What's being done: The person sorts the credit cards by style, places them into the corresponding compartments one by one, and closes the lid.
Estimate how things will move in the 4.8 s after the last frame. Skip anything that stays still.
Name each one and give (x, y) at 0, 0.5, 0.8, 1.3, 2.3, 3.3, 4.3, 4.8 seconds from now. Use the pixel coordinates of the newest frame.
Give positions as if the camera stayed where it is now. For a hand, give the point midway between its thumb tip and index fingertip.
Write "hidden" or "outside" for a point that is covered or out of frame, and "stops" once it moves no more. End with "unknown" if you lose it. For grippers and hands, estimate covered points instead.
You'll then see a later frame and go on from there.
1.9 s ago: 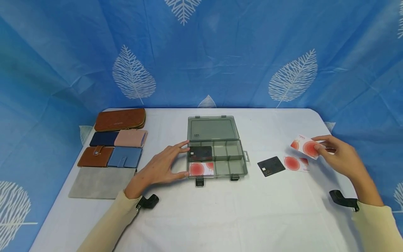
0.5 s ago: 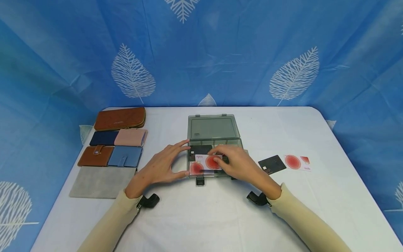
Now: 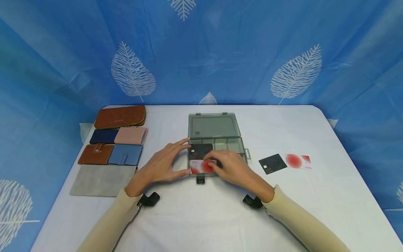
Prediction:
right hand: (207, 163) (207, 165) (207, 165) (207, 168) (236, 155) (304, 159) (311, 164) (309, 154)

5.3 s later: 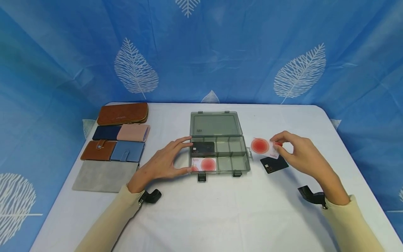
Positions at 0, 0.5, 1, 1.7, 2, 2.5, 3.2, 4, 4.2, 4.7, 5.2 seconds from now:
red and white credit card: (265, 148) (225, 156) (206, 164) stops
right hand: (275, 146) (233, 153) (214, 161) (211, 163) (210, 163) (210, 164) (246, 148) (279, 162) (282, 164) (283, 168) (287, 160)

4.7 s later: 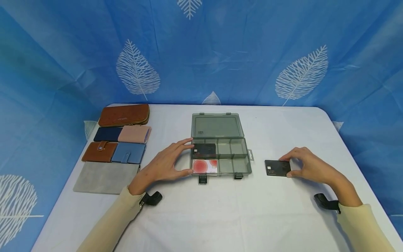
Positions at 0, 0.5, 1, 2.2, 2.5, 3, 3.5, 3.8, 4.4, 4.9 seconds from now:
black credit card: (278, 168) (280, 166) (260, 138) (206, 148) stops
right hand: (285, 170) (290, 162) (271, 135) (214, 144) (213, 146) (212, 146) (211, 148) (211, 150) (232, 125) (242, 122)

